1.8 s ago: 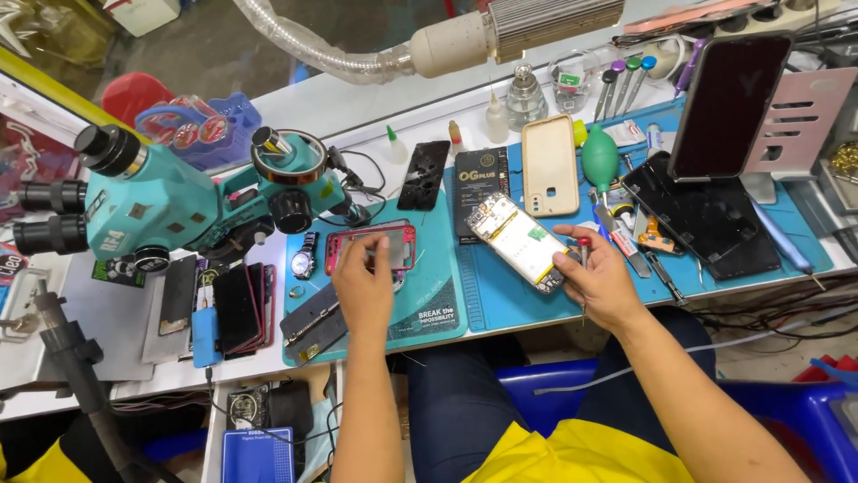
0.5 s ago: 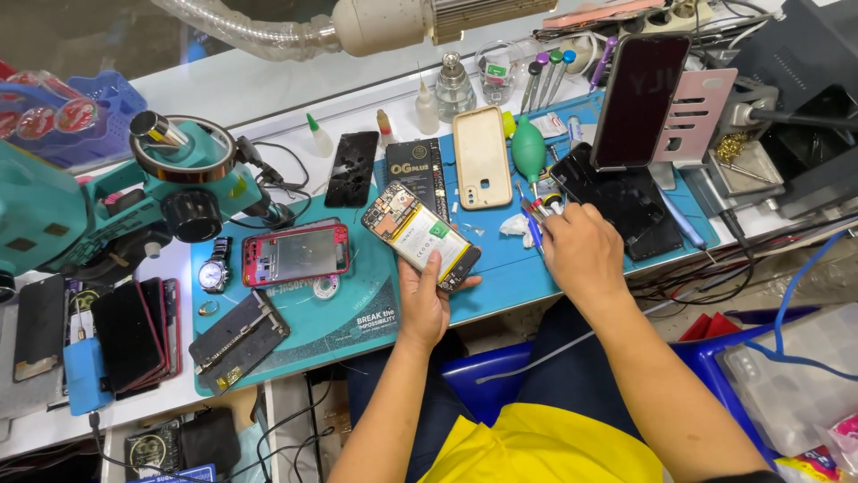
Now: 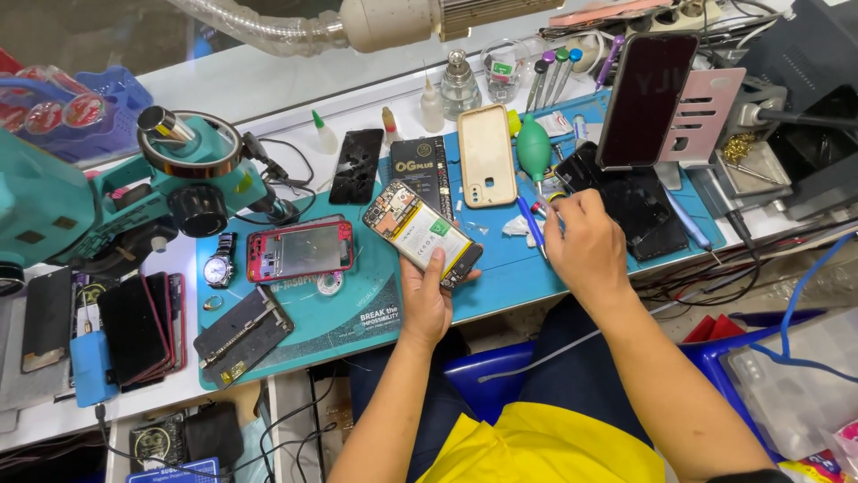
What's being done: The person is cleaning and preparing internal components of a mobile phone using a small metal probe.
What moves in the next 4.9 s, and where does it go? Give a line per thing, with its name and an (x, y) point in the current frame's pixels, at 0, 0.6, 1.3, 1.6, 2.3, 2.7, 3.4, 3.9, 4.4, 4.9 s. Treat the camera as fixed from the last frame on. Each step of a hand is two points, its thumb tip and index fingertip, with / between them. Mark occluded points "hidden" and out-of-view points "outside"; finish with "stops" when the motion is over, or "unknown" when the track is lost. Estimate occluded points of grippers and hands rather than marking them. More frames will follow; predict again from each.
flat metal pry tool with red label: (554, 217) (522, 226) (495, 258) (524, 215) (519, 226) (515, 227) (509, 228) (524, 217) (521, 216) (491, 249)
left hand: (438, 246)/(424, 228) (448, 248)/(423, 228) (446, 247)/(424, 230) (449, 245)/(427, 228) (442, 245)/(417, 226) (442, 246)/(418, 227) (444, 245)/(424, 229) (447, 249)/(427, 229) (450, 248)/(429, 225) (429, 241)/(408, 221)
right hand: (554, 212)/(556, 211) (490, 241)/(489, 233) (484, 249)/(490, 259) (483, 241)/(487, 232) (485, 236)/(491, 232) (484, 237)/(488, 234) (481, 240)/(490, 238) (483, 248)/(499, 238) (487, 248)/(495, 237) (471, 252)/(468, 221)

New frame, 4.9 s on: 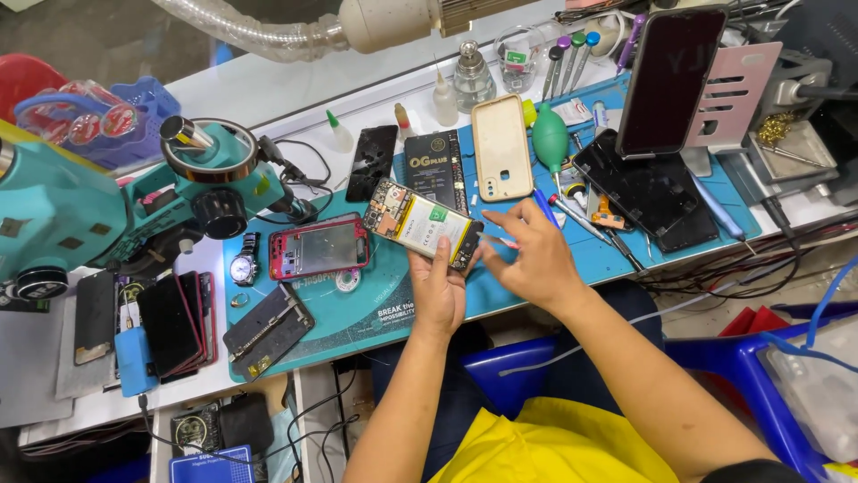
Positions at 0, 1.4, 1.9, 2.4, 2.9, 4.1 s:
opened phone with exposed battery: (422, 224) (417, 334) (422, 348) (422, 345) (423, 272) (429, 265)
flat metal pry tool with red label: (503, 243) (489, 336) (493, 350) (509, 353) hidden (512, 239)
small black phone speaker cover: (468, 247) (450, 263) (447, 269) (451, 269) (485, 271) (489, 280)
left hand: (440, 236)/(420, 216) (442, 346)/(385, 307) (422, 348)/(393, 333) (412, 342)/(388, 324) (402, 273)/(410, 229) (423, 258)/(428, 218)
right hand: (483, 246)/(479, 216) (483, 343)/(483, 312) (476, 350)/(479, 318) (484, 353)/(492, 327) (489, 277)/(481, 259) (505, 235)/(507, 245)

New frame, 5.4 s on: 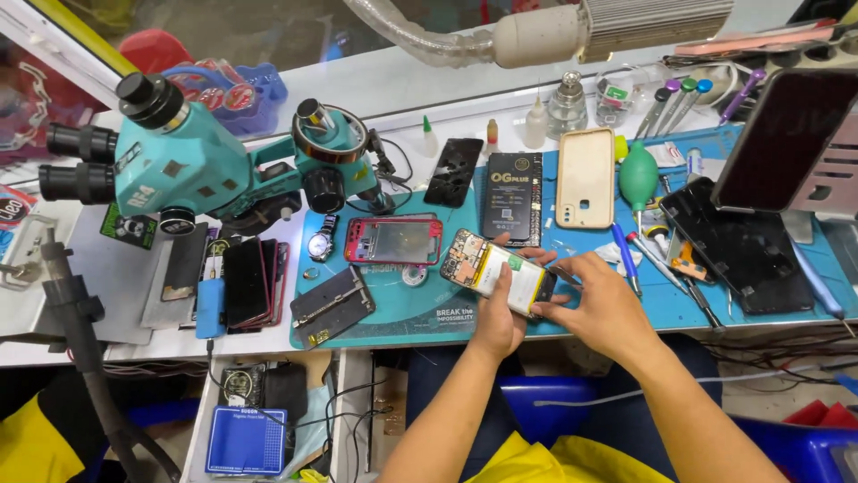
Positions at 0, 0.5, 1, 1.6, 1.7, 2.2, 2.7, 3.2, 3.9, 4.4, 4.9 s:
opened phone with exposed battery: (497, 272) (496, 270) (504, 268) (518, 250) (521, 249) (507, 255) (510, 255) (510, 255) (491, 251) (498, 256) (503, 254)
flat metal pry tool with red label: (567, 278) (567, 276) (615, 247) (651, 240) (658, 238) (699, 230) (609, 260) (616, 254) (635, 270) (625, 263) (614, 260)
small black phone speaker cover: (546, 290) (545, 293) (486, 267) (425, 240) stops
small black circuit board: hidden hidden (547, 295) (549, 288) (549, 287) (551, 281) (553, 286) (552, 285) (541, 261) (547, 262) (548, 256)
left hand: (502, 264)/(506, 237) (492, 259)/(507, 239) (508, 256)/(529, 248) (535, 261)/(537, 244) (536, 261)/(536, 242) (532, 266)/(525, 241) (536, 265)/(533, 243) (536, 267)/(529, 241) (518, 261)/(485, 222) (527, 263)/(487, 225) (531, 262)/(499, 222)
right hand: (536, 308)/(553, 272) (538, 308)/(567, 286) (583, 256)/(591, 250) (426, 220)/(429, 221) (428, 223)/(429, 221) (660, 227)/(650, 209) (584, 259)/(581, 258) (592, 256)/(590, 244) (621, 245)/(612, 276) (607, 245)/(598, 281) (592, 246)/(580, 278)

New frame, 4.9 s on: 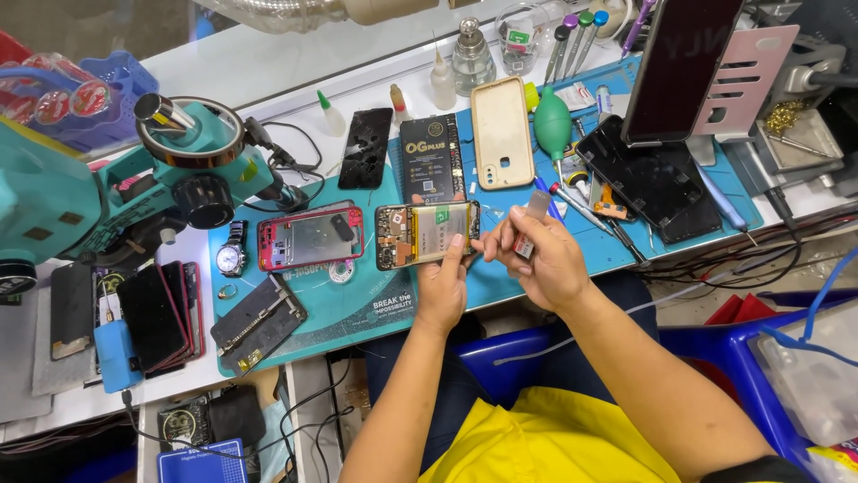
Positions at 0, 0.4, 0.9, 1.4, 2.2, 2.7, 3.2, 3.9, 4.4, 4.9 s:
flat metal pry tool with red label: hidden hidden hidden (589, 225) (533, 244) (522, 244) stops
thin metal probe: hidden hidden hidden hidden hidden hidden hidden (546, 216) (491, 249) (486, 247)
left hand: (458, 235)/(418, 199) (448, 234)/(420, 204) (454, 239)/(410, 207) (444, 233)/(400, 200) (464, 241)/(401, 202) (460, 239)/(427, 204) (461, 236)/(432, 207) (453, 235)/(432, 212) (455, 235)/(433, 212) (457, 235)/(442, 214)
right hand: (513, 210)/(506, 246) (522, 205)/(518, 241) (518, 206)/(511, 242) (519, 206)/(515, 240) (516, 249)/(511, 226) (545, 225)/(547, 215) (578, 216)/(584, 216) (554, 208)/(545, 227) (503, 249)/(494, 248) (496, 248)/(482, 246)

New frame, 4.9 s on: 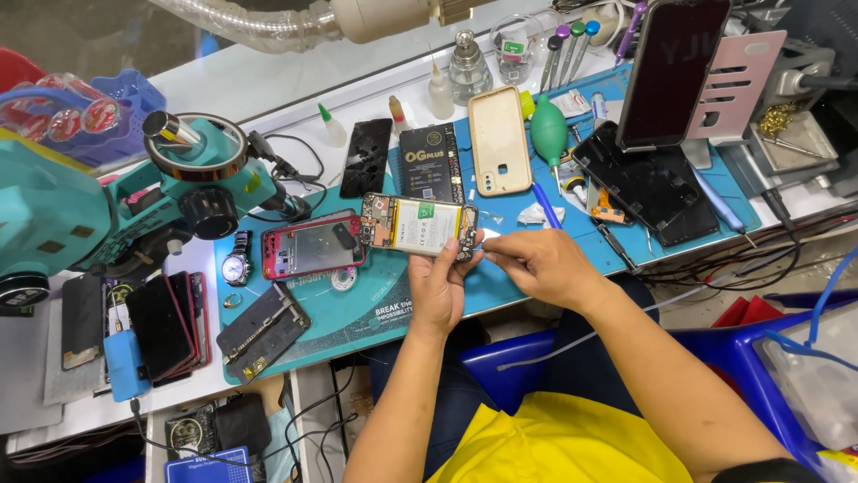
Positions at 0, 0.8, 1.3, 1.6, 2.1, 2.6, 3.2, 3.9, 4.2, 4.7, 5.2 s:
opened phone with exposed battery: (418, 225) (419, 225) (418, 225) (414, 229) (430, 227) (422, 227) (425, 229) (368, 252) (308, 250) (306, 247) (315, 241)
thin metal probe: (484, 250) (485, 250) (480, 249) (481, 250) (486, 258) (509, 265) hidden hidden hidden hidden hidden
small black circuit board: (468, 235) (469, 236) (464, 235) (461, 235) (482, 234) (497, 262) (503, 252) hidden hidden hidden hidden
left hand: (455, 238)/(440, 218) (455, 237)/(447, 220) (450, 234)/(444, 220) (450, 237)/(438, 217) (470, 240)/(452, 219) (464, 236)/(453, 215) (440, 233)/(455, 216) (394, 281)/(423, 270) (359, 275)/(381, 273) (368, 274)/(384, 271) (409, 275)/(418, 273)
right hand: (493, 251)/(480, 248) (493, 250)/(474, 246) (487, 251)/(471, 246) (487, 255)/(480, 250) (495, 246)/(483, 249) (509, 255)/(504, 266) (478, 259)/(465, 233) (399, 279)/(385, 234) (335, 267)/(310, 220) (322, 264)/(305, 221) (502, 243)/(508, 232)

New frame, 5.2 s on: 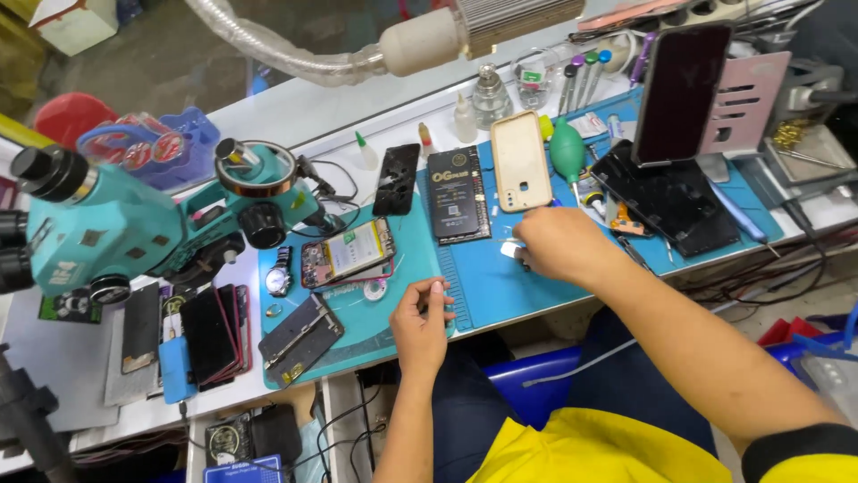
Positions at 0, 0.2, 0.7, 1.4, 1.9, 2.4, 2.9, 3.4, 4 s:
thin metal probe: hidden hidden (588, 228) (582, 265) (596, 288) (569, 290) (571, 287) (583, 274) (566, 295)
small black circuit board: hidden hidden (537, 245) (525, 248) (526, 258) (533, 264) (533, 268) stops
left hand: (437, 284)/(445, 283) (454, 280)/(462, 277) (535, 271)/(518, 238) (523, 267)/(501, 233) (508, 274)/(503, 244) (526, 282)/(514, 256) (530, 284)/(523, 262) (524, 284)/(518, 259) (515, 275)/(506, 249)
right hand: (524, 256)/(530, 245) (534, 269)/(534, 265) (550, 239)/(549, 245) (552, 256)/(547, 250) (557, 267)/(560, 258) (557, 273)/(545, 251) (559, 281)/(542, 264) (550, 278)/(542, 273) (559, 271)/(540, 282)

